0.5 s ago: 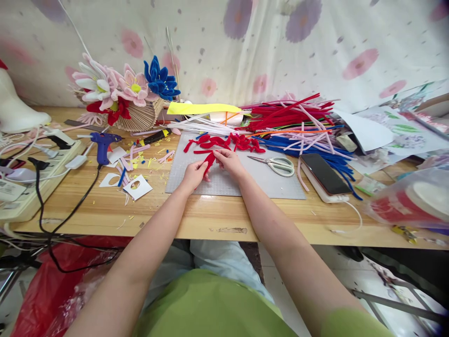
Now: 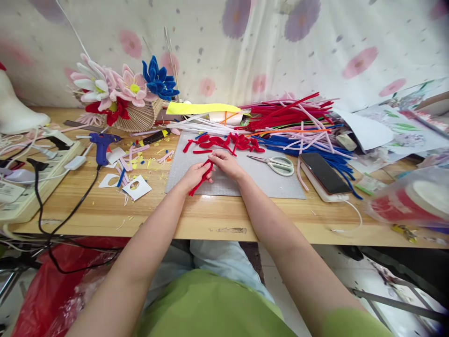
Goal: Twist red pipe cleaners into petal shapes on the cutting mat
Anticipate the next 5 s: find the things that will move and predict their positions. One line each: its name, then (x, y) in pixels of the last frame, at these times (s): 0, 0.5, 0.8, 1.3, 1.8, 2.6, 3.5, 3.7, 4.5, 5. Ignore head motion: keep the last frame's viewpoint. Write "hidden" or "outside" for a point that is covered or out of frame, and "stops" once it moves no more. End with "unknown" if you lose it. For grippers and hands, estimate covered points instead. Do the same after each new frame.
red pipe cleaner petal: (206, 173) (204, 172) (202, 175) (203, 171) (204, 169) (201, 170) (202, 170) (204, 170) (210, 168) (211, 165)

